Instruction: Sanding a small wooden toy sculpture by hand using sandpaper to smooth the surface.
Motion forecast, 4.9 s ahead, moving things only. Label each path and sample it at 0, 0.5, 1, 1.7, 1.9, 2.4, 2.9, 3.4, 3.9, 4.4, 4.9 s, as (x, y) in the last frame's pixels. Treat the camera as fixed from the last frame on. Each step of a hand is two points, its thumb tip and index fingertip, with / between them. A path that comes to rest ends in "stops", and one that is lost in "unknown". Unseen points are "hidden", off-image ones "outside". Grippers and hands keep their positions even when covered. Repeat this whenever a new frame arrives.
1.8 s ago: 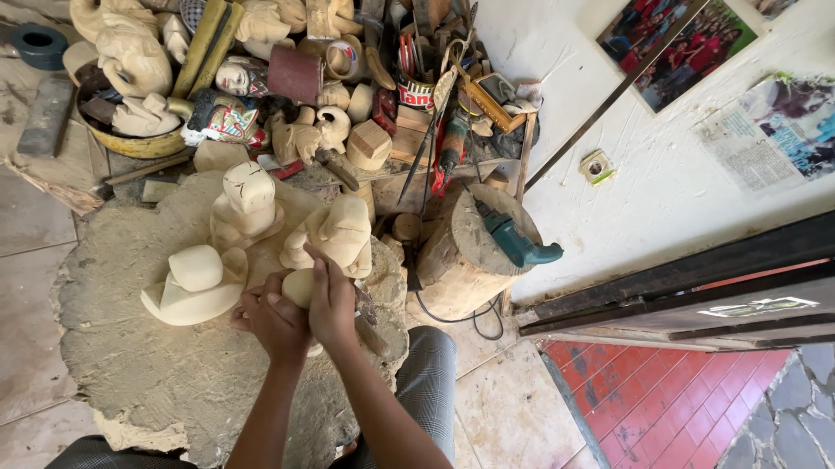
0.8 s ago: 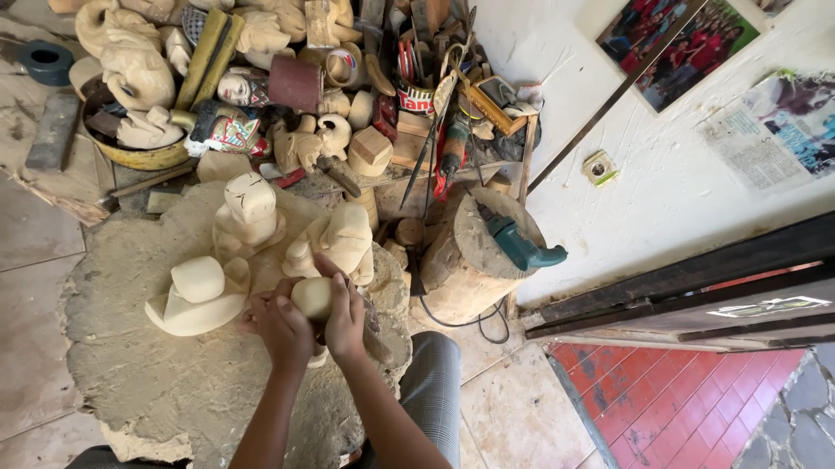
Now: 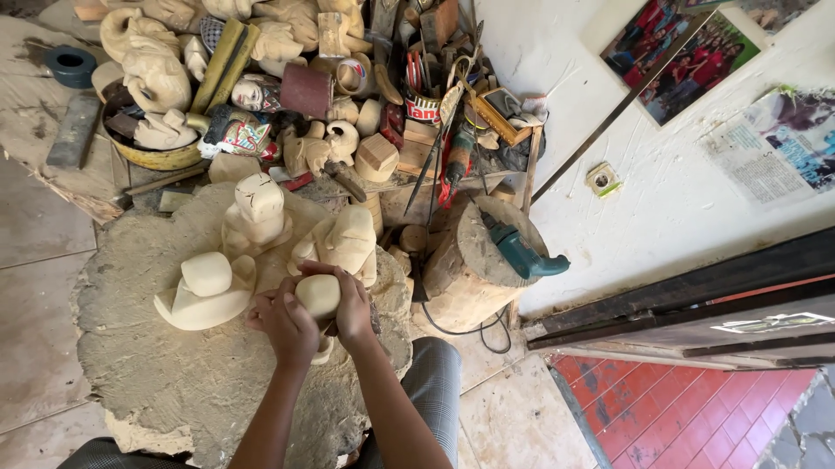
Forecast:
pale wooden figurine with rounded head: (318, 300) (318, 299) (319, 300) (320, 300) (319, 300) (318, 300) (311, 302) (301, 293) (323, 332) (301, 290) (324, 329)
right hand: (334, 262)/(313, 262) (339, 269)/(304, 262) (340, 270)/(308, 262) (342, 271)/(310, 263) (342, 271)/(310, 262) (344, 275)/(316, 262) (308, 266)/(312, 277) (309, 273)/(312, 257) (295, 273)/(305, 282) (301, 285)/(311, 261) (298, 276)/(305, 286)

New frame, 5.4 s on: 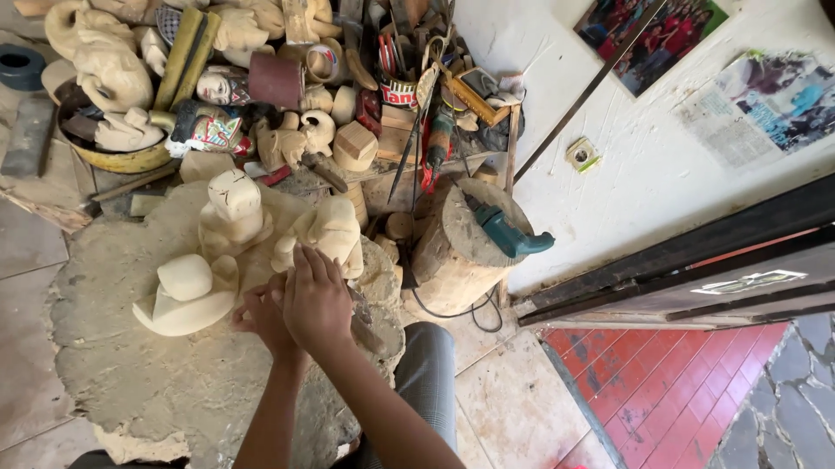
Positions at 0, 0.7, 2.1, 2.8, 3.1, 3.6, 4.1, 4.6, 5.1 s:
left hand: (291, 289)/(291, 292) (269, 292)/(277, 292) (273, 289)/(289, 277) (273, 289)/(297, 277) (266, 288)/(294, 271) (252, 295)/(260, 278) (274, 279)/(281, 279) (268, 279)/(279, 271) (273, 276)/(283, 271)
right hand: (292, 272)/(297, 246) (291, 262)/(295, 265) (305, 258)/(297, 249) (336, 267)/(327, 240) (319, 244)/(295, 250) (295, 252)/(280, 262) (313, 267)/(294, 248) (303, 252)/(283, 250) (297, 252)/(272, 260)

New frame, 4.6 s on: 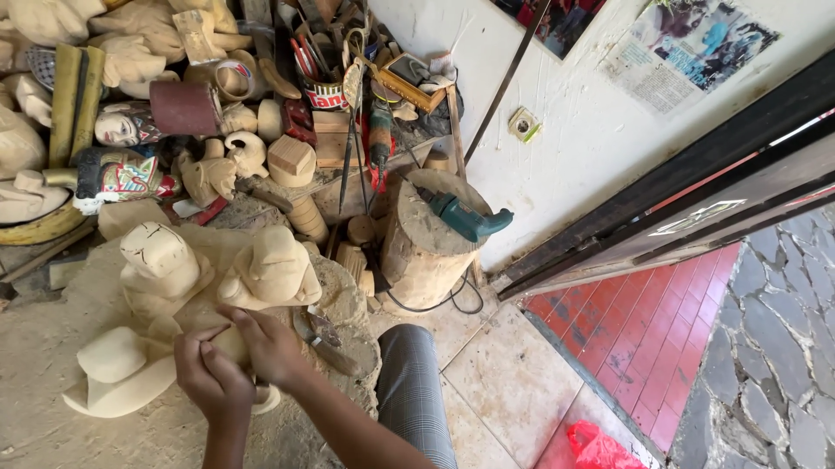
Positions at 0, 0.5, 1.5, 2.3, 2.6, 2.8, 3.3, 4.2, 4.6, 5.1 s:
pale wooden figurine with rounded head: (231, 347) (236, 354) (231, 344) (237, 343) (237, 349) (238, 350) (245, 343) (248, 334) stops
left hand: (205, 346)/(218, 333) (210, 342)/(222, 332) (213, 337)/(230, 333) (212, 339)/(231, 327) (209, 340)/(230, 331) (211, 339)/(231, 331) (224, 332)/(240, 324) (229, 330)/(242, 323) (224, 334)/(240, 327) (233, 332)/(245, 323)
right hand: (236, 309)/(217, 310) (230, 311)/(207, 323) (233, 336)/(236, 302) (244, 336)/(230, 310) (225, 308)/(205, 306) (226, 313)/(207, 307) (237, 307)/(213, 303) (248, 328)/(234, 310) (237, 308)/(211, 307) (239, 312)/(215, 304)

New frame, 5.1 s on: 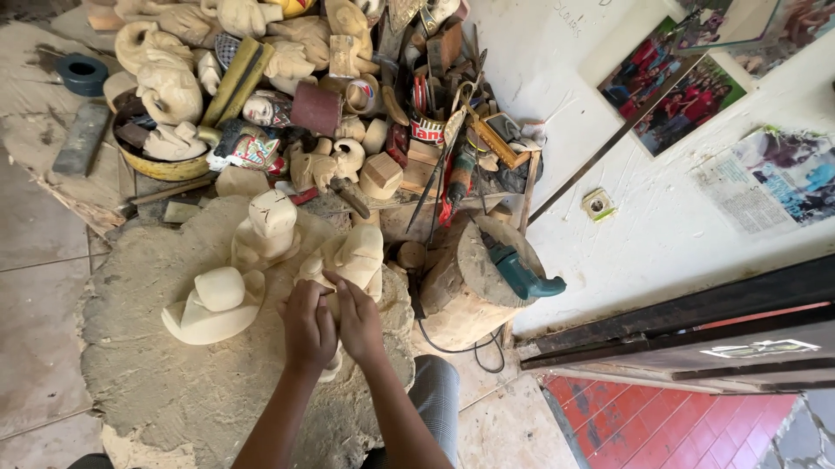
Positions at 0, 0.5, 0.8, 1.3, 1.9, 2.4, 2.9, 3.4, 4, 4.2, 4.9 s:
left hand: (322, 301)/(331, 298) (322, 299)/(331, 296) (322, 298)/(331, 296) (326, 299)/(336, 297) (327, 298)/(335, 293) (327, 300)/(336, 296) (324, 298)/(334, 295) (320, 299)/(330, 296) (335, 319)/(333, 295) (325, 320)/(329, 297) (349, 316)/(337, 291)
right hand: (341, 285)/(321, 272) (347, 302)/(335, 276) (334, 278)/(311, 272) (352, 291)/(338, 271) (357, 307)/(350, 282) (355, 297)/(339, 282) (350, 284)/(331, 277) (357, 311)/(346, 293) (358, 319)/(374, 291) (361, 308)/(348, 292) (356, 303)/(340, 298)

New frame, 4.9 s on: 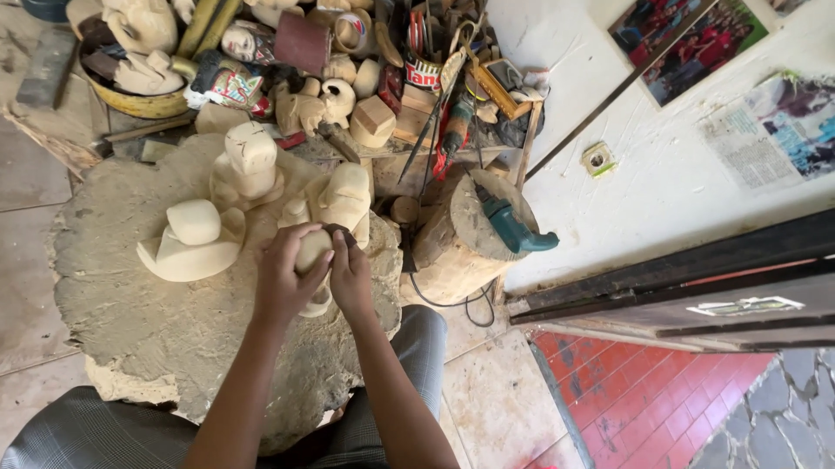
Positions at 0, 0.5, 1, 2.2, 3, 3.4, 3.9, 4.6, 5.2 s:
small dark piece of sandpaper: (341, 236) (311, 240) (303, 241) (301, 220) (302, 220) (319, 244) (337, 246) (341, 249) (342, 255)
left hand: (331, 254)/(318, 228) (318, 262)/(304, 239) (311, 256)/(305, 245) (320, 257)/(304, 246) (322, 258)/(306, 245) (313, 267)/(307, 244) (331, 271)/(304, 243) stops
right hand: (338, 241)/(322, 236) (305, 249)/(302, 223) (301, 254)/(298, 227) (294, 224)/(297, 223) (296, 229)/(298, 224) (315, 274)/(308, 244) (334, 254)/(324, 268) (339, 256)/(333, 285) (340, 264)/(333, 281)

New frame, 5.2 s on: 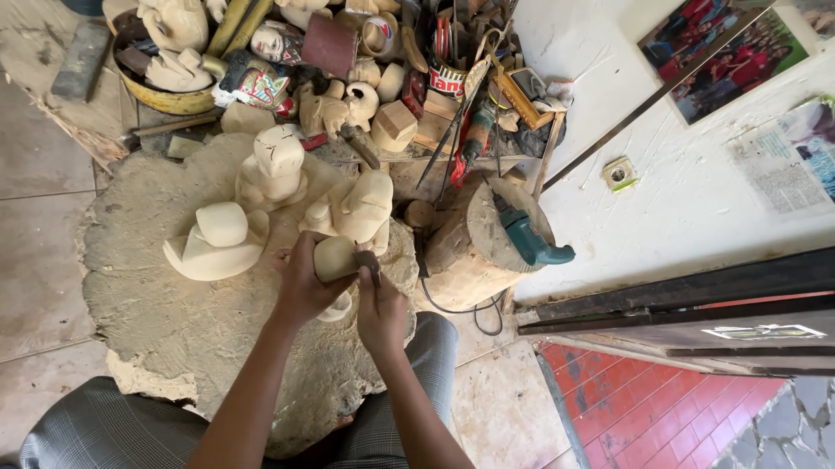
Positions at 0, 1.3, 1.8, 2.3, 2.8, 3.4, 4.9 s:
pale wooden figurine with rounded head: (335, 263) (320, 271) (317, 279) (307, 276) (309, 269) (317, 256) (310, 260)
small dark piece of sandpaper: (368, 263) (393, 286) (373, 292) (340, 271) (355, 275) (361, 254) (364, 255)
left hand: (356, 275)/(330, 247) (329, 294)/(336, 241) (324, 294)/(330, 241) (303, 252)/(309, 243) (348, 228)/(326, 230) (340, 237)/(343, 240) (339, 244)/(343, 237)
right hand: (366, 272)/(357, 288) (410, 283)/(400, 282) (376, 282)/(378, 275) (340, 281)/(336, 266) (344, 272)/(345, 263) (350, 264)/(340, 254) (351, 272)/(336, 258)

